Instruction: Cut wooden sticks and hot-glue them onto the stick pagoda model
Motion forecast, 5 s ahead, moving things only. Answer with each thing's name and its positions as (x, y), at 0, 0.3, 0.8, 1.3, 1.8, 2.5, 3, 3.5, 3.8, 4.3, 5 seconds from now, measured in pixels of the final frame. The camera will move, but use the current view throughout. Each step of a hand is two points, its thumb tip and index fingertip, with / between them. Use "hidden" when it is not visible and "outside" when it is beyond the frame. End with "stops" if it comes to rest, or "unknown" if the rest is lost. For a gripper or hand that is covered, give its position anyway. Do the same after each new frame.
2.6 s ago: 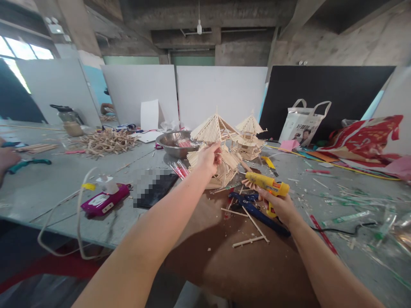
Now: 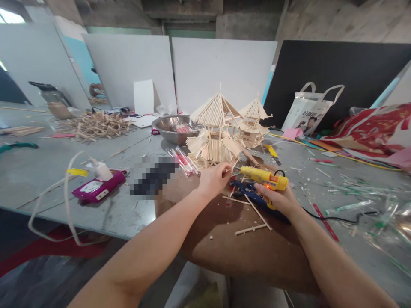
yellow hot glue gun: (266, 180) (268, 179) (274, 176) (276, 175) (275, 176) (275, 176) (274, 176) (275, 175) (275, 175) (276, 175) (278, 174)
short wooden stick: (233, 168) (233, 167) (225, 149) (223, 125) (223, 125) (224, 124) (223, 122) (224, 123) (224, 123) (227, 167) (230, 123)
left hand: (230, 172)/(230, 171) (230, 172)/(230, 171) (229, 147)/(225, 150) (224, 129)/(218, 137) (225, 128)/(220, 133) (225, 127)/(219, 132) (224, 127)/(219, 132) (218, 126)/(220, 129) (218, 126)/(221, 129) (227, 174)/(230, 175) (234, 120)/(233, 124)
right hand: (255, 186)/(253, 184) (257, 184)/(257, 184) (261, 180)/(265, 186) (262, 178)/(265, 186) (261, 180)/(264, 185) (261, 179)/(264, 184) (262, 179)/(264, 184) (262, 180)/(265, 184) (262, 179)/(265, 185) (263, 178)/(266, 184) (264, 177)/(266, 182)

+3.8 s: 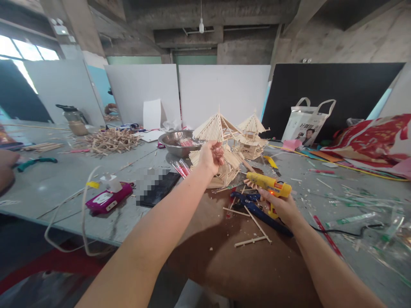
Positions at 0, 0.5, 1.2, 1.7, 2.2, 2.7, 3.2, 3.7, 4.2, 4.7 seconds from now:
yellow hot glue gun: (272, 187) (272, 186) (274, 185) (276, 184) (277, 183) (278, 183) (284, 179) stops
short wooden stick: (223, 139) (227, 179) (228, 139) (220, 148) (227, 137) (233, 126) hidden hidden hidden hidden
left hand: (218, 142)/(220, 144) (226, 185)/(229, 186) (231, 136)/(231, 140) (230, 151)/(228, 160) unknown
right hand: (259, 190)/(263, 196) (260, 189)/(264, 195) (261, 188)/(264, 193) (263, 187)/(266, 193) (264, 187)/(267, 194) (266, 185)/(268, 193) (273, 181)/(274, 184) stops

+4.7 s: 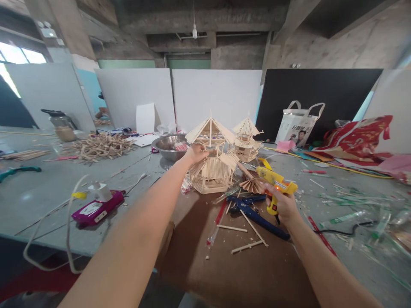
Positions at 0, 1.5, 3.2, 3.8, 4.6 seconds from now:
yellow hot glue gun: (277, 182) (274, 184) (267, 186) (265, 193) (269, 186)
left hand: (208, 153)/(208, 152) (216, 187)/(213, 190) (228, 200)/(226, 201) (237, 214)/(232, 212) (247, 218)/(246, 219)
right hand: (266, 184)/(267, 188) (264, 186)/(265, 188) (261, 190)/(264, 191) (260, 199)/(261, 188) (266, 190)/(269, 190)

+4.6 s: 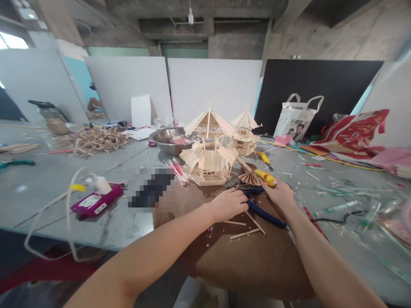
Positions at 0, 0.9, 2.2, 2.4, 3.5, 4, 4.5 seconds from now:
thin wooden stick: (255, 222) (204, 132) (206, 129) stops
left hand: (245, 208)/(243, 210) (205, 135)/(207, 138) (208, 133)/(210, 137) stops

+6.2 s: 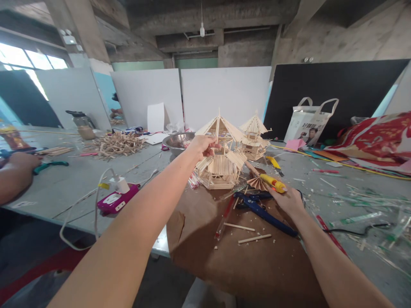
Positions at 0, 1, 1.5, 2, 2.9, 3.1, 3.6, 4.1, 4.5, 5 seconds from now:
yellow hot glue gun: (274, 184) (279, 179) (278, 182) (275, 184) (274, 184) (274, 185) (268, 189) (265, 192) (263, 193) (277, 180)
thin wooden stick: (216, 133) (217, 146) (238, 179) (240, 180) (240, 180) (240, 180) (239, 177) (238, 177) (237, 178) (231, 176)
left hand: (218, 137)/(218, 141) (218, 156)/(220, 161) (235, 188)/(236, 194) (237, 190)/(237, 196) (236, 190)/(237, 195) (236, 190)/(236, 196) (235, 188)/(236, 195) (234, 188)/(235, 193) (235, 188)/(235, 194) (229, 181)/(230, 186)
right hand: (270, 187)/(273, 188) (273, 182)/(275, 190) (268, 185)/(270, 192) (265, 188)/(263, 185) (264, 188)/(263, 185) (263, 189)/(263, 187) (260, 194)/(260, 191) (256, 198)/(258, 196) (256, 200)/(258, 199) (266, 182)/(265, 182)

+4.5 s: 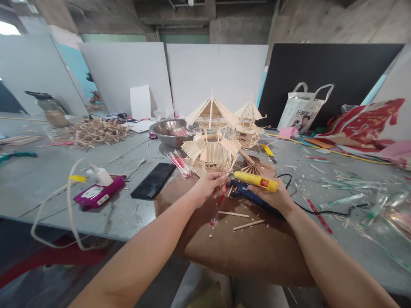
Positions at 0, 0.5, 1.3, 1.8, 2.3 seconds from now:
yellow hot glue gun: (258, 181) (271, 167) (229, 121) (226, 120) (225, 120)
thin wooden stick: (231, 167) (224, 164) (213, 159) stops
left hand: (228, 177)/(229, 183) (222, 170)/(224, 175) (215, 167)/(218, 170) stops
right hand: (250, 188)/(252, 187) (261, 170)/(259, 170) (221, 129)/(229, 132) (217, 128)/(225, 129) (215, 129)/(224, 129)

